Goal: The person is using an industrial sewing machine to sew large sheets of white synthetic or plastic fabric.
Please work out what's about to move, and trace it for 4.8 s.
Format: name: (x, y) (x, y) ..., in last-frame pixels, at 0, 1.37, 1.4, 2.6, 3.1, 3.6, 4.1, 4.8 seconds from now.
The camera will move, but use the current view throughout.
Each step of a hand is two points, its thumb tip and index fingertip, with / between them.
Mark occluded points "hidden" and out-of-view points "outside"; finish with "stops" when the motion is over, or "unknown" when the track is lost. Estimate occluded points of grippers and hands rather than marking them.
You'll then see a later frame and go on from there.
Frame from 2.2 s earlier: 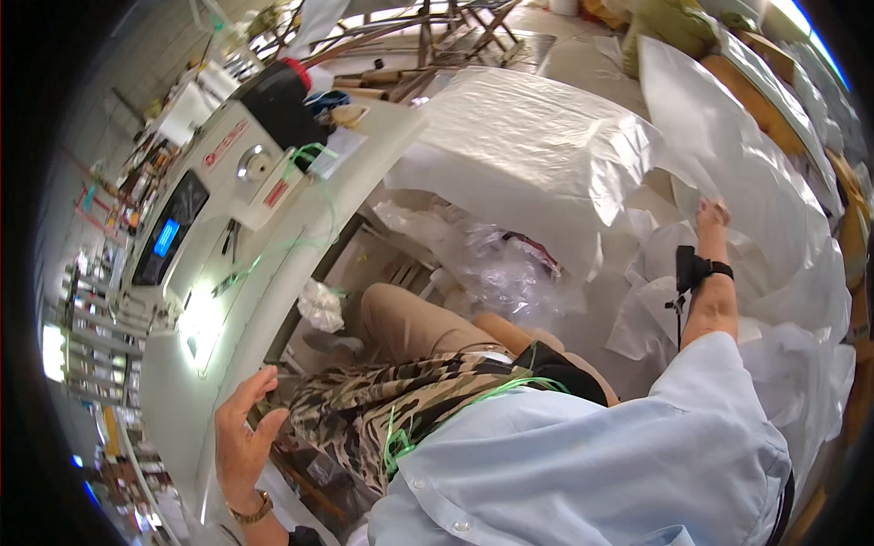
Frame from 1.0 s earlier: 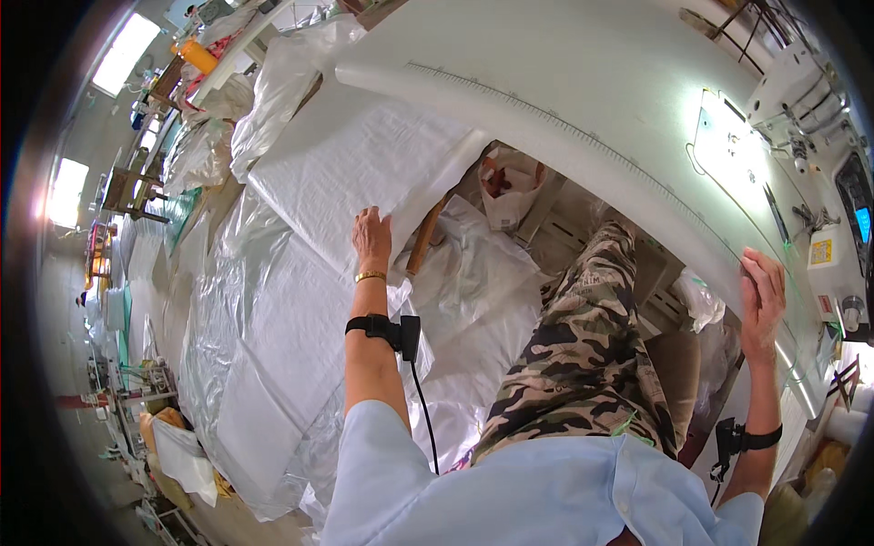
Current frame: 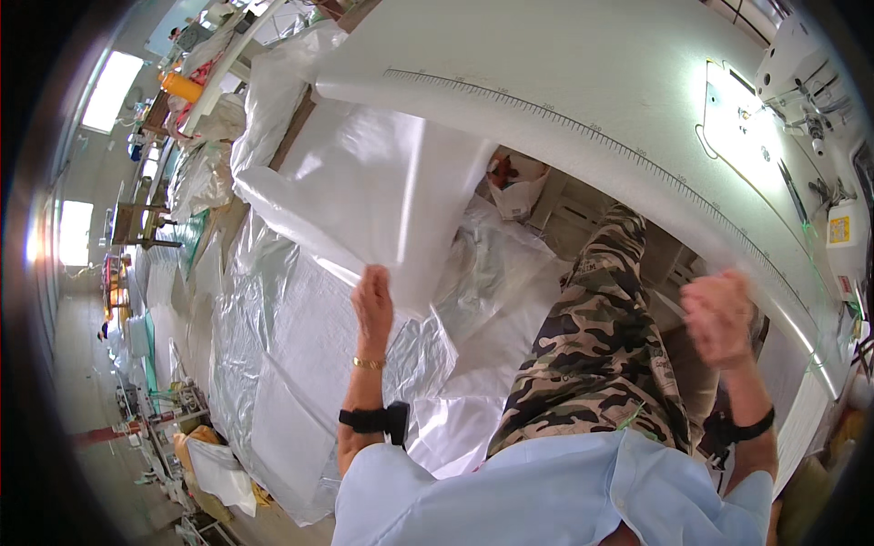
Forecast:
white woven plastic sheet: (376, 205) (439, 351) (446, 352) (516, 331) (596, 330) (645, 335) (683, 346) (680, 338)
left hand: (382, 271)/(383, 273) (556, 479)/(553, 479) (558, 479)/(554, 479) (657, 404)/(654, 387) (601, 411)/(605, 412) (618, 433)/(619, 412) (732, 392)/(729, 372) (728, 366)/(719, 357)
right hand: (688, 310)/(689, 299) (535, 330)/(525, 289) (542, 318)/(533, 279) (682, 339)/(679, 327) (712, 321)/(699, 304) (707, 358)/(715, 342) (686, 368)/(686, 373) (683, 368)/(689, 364)

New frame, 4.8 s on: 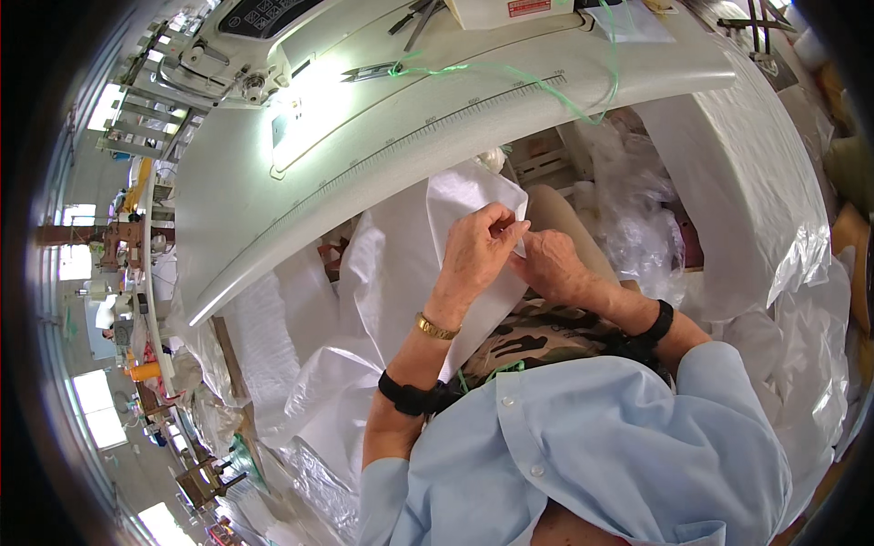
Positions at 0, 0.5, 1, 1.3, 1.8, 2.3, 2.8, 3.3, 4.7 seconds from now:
white woven plastic sheet: (389, 280) (391, 285) (391, 287) (395, 285) (443, 273) (371, 297) (315, 376) (248, 362) (220, 346)
left hand: (522, 223)/(509, 226) (521, 221)/(513, 230) (523, 218)/(519, 226) (522, 219)/(520, 224) (389, 239)/(388, 233) (109, 380)/(113, 374) unknown
right hand: (510, 262)/(520, 251) (513, 257)/(519, 239) (524, 236)/(513, 218) (527, 237)/(514, 228) (564, 201)/(552, 202) (654, 198)/(657, 201) (353, 320)/(274, 230) (336, 243)/(344, 244) outside

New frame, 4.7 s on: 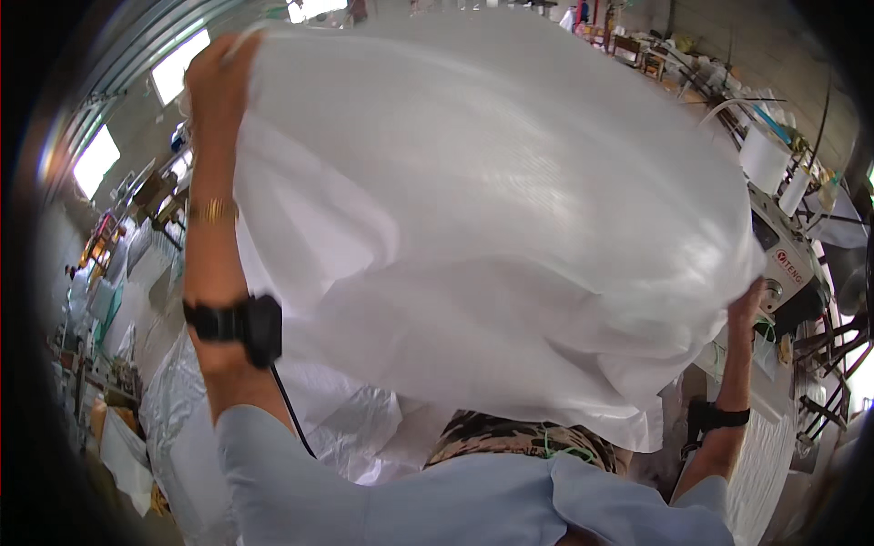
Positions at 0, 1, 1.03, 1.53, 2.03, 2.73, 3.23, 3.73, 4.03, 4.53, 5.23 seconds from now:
white woven plastic sheet: (478, 232) (514, 283) (516, 282) (533, 309) (521, 341) (577, 291) stops
clear plastic liner: (717, 415) (717, 415) (717, 415) (717, 415) (717, 415) (717, 415) (717, 415) (698, 478) (678, 441) (543, 356) (647, 422)
left hand: (257, 32)/(248, 49) (543, 208)/(541, 199) (546, 205)/(543, 193) (563, 215)/(567, 198) (553, 186)/(545, 178) (606, 189)/(592, 191) (616, 215)/(603, 207) (643, 417)/(661, 403) (629, 432)/(649, 417) (414, 165)/(430, 136) (568, 395)/(584, 334)
right hand: (744, 261)/(737, 267) (622, 315)/(610, 334) (622, 315)/(610, 333) (606, 341)/(602, 336) (606, 528)/(606, 528) (578, 513)/(592, 514) (599, 512)/(601, 512) (688, 497)/(709, 459) (671, 536)/(687, 486) (634, 436)/(675, 410) (634, 425)/(655, 407)

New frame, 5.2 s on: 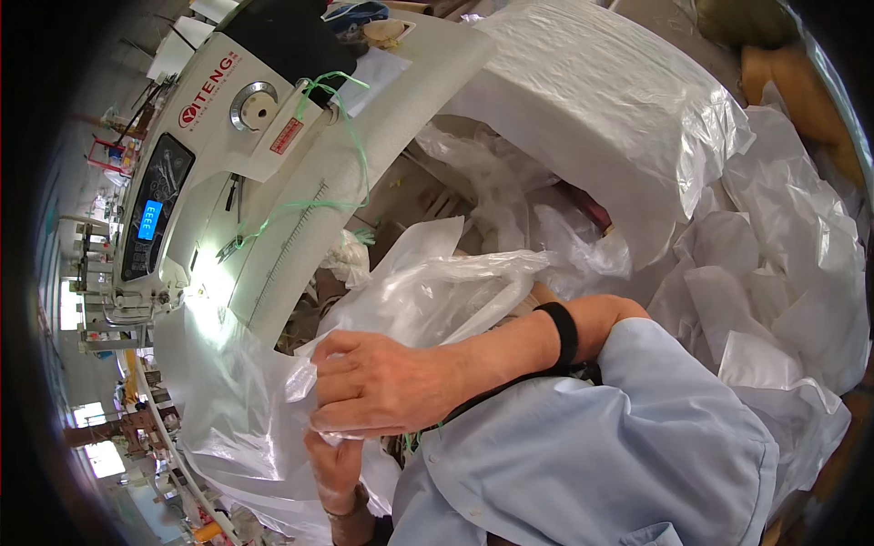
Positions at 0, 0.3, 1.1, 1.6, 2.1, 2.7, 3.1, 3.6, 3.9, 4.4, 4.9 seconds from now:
clear plastic liner: (417, 300) (377, 389) (378, 399) (375, 418) (369, 407) (354, 414) (318, 424) (293, 417) (275, 429) (278, 428) (284, 424)
left hand: (349, 434)/(295, 398) (212, 526)/(186, 533) (259, 484)/(236, 477) (193, 522)/(167, 511) (274, 469)/(256, 455) (255, 502)/(255, 493) (295, 467)/(249, 444) (209, 491)/(204, 479) (197, 486)/(197, 479) (196, 467)/(197, 460) (192, 460)/(194, 450)
right hand: (355, 428)/(330, 409) (444, 380)/(394, 324) (411, 376)/(390, 345) (458, 328)/(451, 315) (417, 336)/(409, 317) (402, 327)/(408, 328) (271, 349)/(294, 364) (258, 280)/(264, 310) (268, 326)/(288, 346) (274, 359)/(295, 362) (298, 364)/(312, 367)

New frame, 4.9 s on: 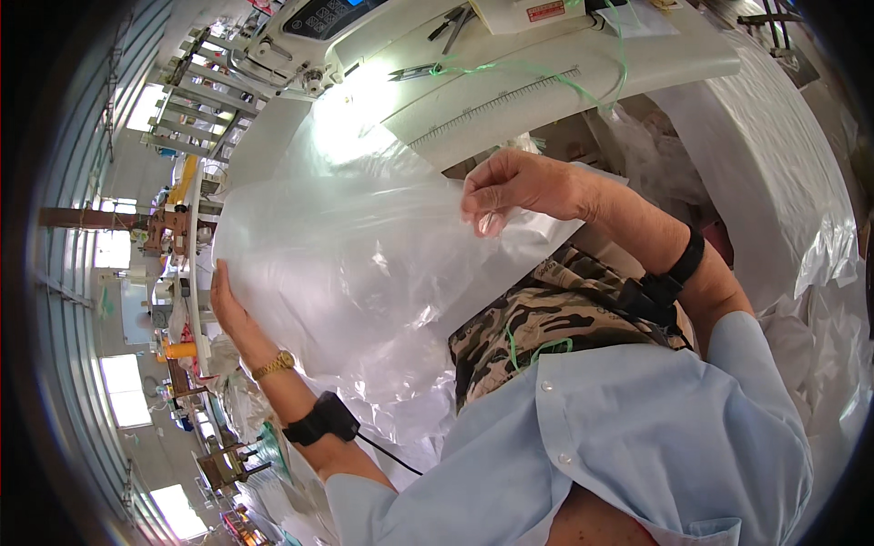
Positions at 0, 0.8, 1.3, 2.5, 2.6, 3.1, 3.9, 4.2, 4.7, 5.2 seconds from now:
white woven plastic sheet: (328, 171) (328, 171) (328, 171) (328, 171) (328, 171) (328, 171) (328, 171) (328, 171) (328, 171) (220, 276)
clear plastic liner: (362, 273) (350, 267) (352, 298) (396, 250) (396, 248) (406, 261) (427, 256) (430, 257) (434, 261) (411, 250)
left hand: (222, 267)/(229, 260) (456, 246)/(442, 241) (162, 272)/(170, 276) (293, 135)/(292, 144) (305, 134)/(302, 144) (346, 181)/(341, 195) (384, 131)/(381, 132) (386, 130)/(381, 137) (386, 132)/(370, 135) (352, 123)/(342, 120)
right hand: (463, 208)/(469, 222) (418, 203)/(464, 227) (555, 275)/(575, 259) (389, 143)/(390, 129) (383, 141)/(384, 125) (417, 195)/(402, 184) (436, 185)/(411, 168) (431, 188)/(408, 169) (429, 188)/(406, 168) (411, 182)/(406, 157)

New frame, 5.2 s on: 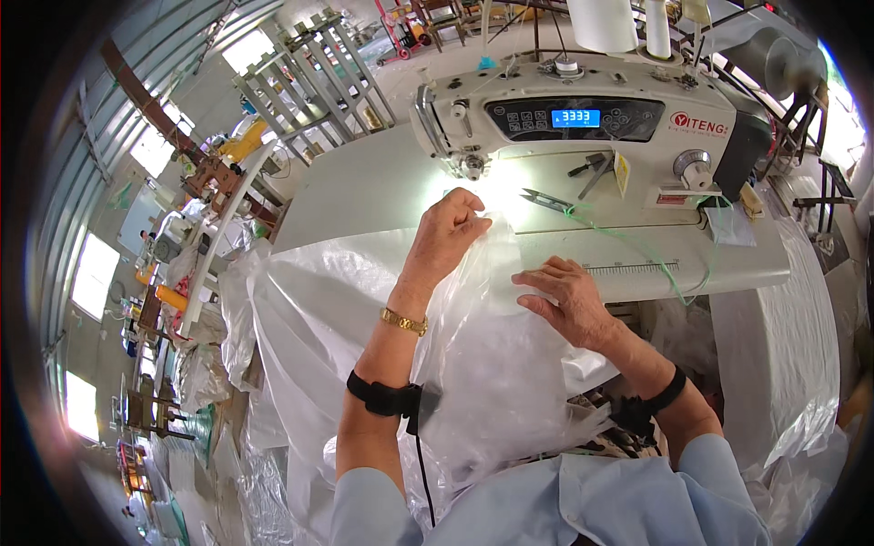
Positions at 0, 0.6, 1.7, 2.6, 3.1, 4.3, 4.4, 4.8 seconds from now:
white woven plastic sheet: (341, 328) (310, 414) (283, 463) (282, 414) (315, 347) (330, 328) (330, 324) (341, 295)
clear plastic liner: (492, 362) (485, 391) (480, 397) (468, 399) (480, 357) (491, 350) (490, 347) (485, 341)
left hand: (484, 223)/(476, 215) (480, 225)/(477, 216) (509, 259)/(498, 273) (486, 253)/(485, 273) (477, 221)/(471, 224) (489, 258)/(478, 223) (488, 258)/(478, 221) (485, 252)/(475, 216)
right hand: (519, 306)/(520, 281) (531, 283)/(524, 303) (511, 268)/(538, 279) (502, 311)/(490, 258) (499, 246)/(497, 243) (487, 227)/(493, 223) (487, 231)/(490, 222) (481, 224)/(490, 215)

